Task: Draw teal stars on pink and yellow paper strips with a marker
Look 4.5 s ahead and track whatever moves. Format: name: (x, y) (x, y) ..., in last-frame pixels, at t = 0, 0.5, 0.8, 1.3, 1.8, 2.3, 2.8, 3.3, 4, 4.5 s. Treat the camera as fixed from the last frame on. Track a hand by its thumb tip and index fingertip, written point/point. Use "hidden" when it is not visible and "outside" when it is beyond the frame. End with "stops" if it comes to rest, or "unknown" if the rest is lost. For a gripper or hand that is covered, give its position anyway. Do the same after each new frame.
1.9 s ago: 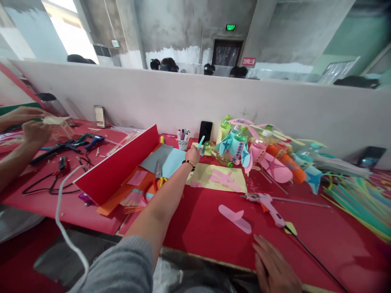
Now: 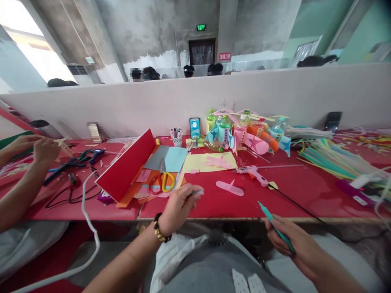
teal marker: (275, 225) (262, 212) (254, 217) (249, 217) (244, 214) (238, 231) (238, 229) (241, 230) (276, 209) (270, 185)
translucent marker cap: (198, 192) (239, 232) (237, 236) (237, 237) (239, 237) (261, 256) (261, 245) (264, 245) (299, 220) (287, 186)
left hand: (199, 194)/(202, 195) (244, 237)/(240, 241) (245, 238)/(242, 241) (242, 238)/(239, 240) (245, 243)/(243, 242) (236, 236)/(234, 228) (234, 229)/(235, 226) (236, 228)/(237, 231) (254, 229)/(253, 216) (245, 216)/(240, 193)
right hand: (272, 218)/(268, 232) (257, 211)/(256, 215) (248, 212)/(249, 219) (243, 213)/(244, 220) (236, 218)/(235, 220) (236, 226)/(224, 210) (248, 221)/(236, 211) (242, 245)/(232, 212) (271, 206)/(263, 198) (256, 181)/(259, 183)

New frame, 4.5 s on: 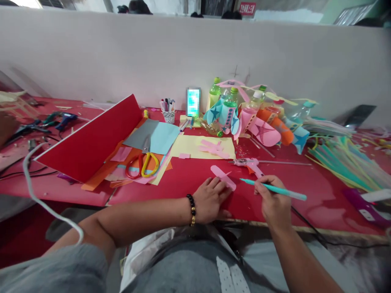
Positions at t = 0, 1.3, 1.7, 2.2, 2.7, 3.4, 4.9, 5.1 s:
teal marker: (274, 189) (254, 186) (256, 188) (258, 189) (257, 188) (256, 189) stops
translucent marker cap: (297, 195) (267, 188) (268, 190) (271, 191) (270, 190) (270, 192) stops
left hand: (234, 217)/(233, 189) (226, 205)/(230, 192) stops
right hand: (257, 181)/(259, 183) (241, 184)/(241, 182) (239, 184)/(239, 183) (240, 184)/(240, 184) (240, 184)/(240, 183) (239, 183)/(239, 184) (238, 185)/(238, 185) (238, 186)/(237, 186)

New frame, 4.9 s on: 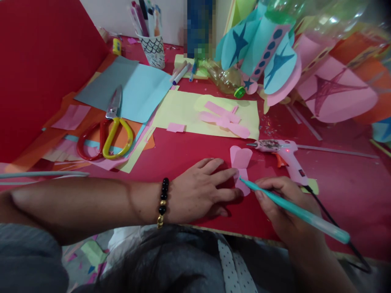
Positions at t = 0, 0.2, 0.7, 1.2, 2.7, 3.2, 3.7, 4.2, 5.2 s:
teal marker: (294, 209) (295, 211) (302, 209) (295, 207) (293, 214) (292, 212) (308, 209) (293, 213) (306, 221)
translucent marker cap: (330, 229) (331, 232) (340, 230) (329, 226) (330, 236) (328, 232) (347, 228) (329, 233) (351, 245)
right hand: (259, 190)/(259, 190) (259, 193)/(257, 192) (263, 189)/(263, 188) (260, 188)/(260, 186) (258, 194)/(256, 194) (257, 193)/(257, 193) (267, 188)/(268, 191) (257, 194)/(256, 194) (264, 199)/(265, 197)

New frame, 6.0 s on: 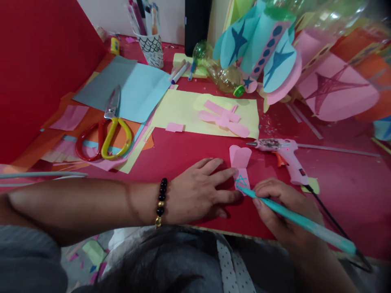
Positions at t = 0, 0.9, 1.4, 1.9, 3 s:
teal marker: (297, 218) (310, 212) (298, 212) (299, 210) (302, 211)
translucent marker cap: (335, 239) (353, 235) (337, 234) (336, 231) (339, 231)
right hand: (258, 200)/(258, 199) (267, 190)/(269, 192) (261, 193)/(261, 194) (263, 190)/(263, 190) (264, 190)/(264, 191)

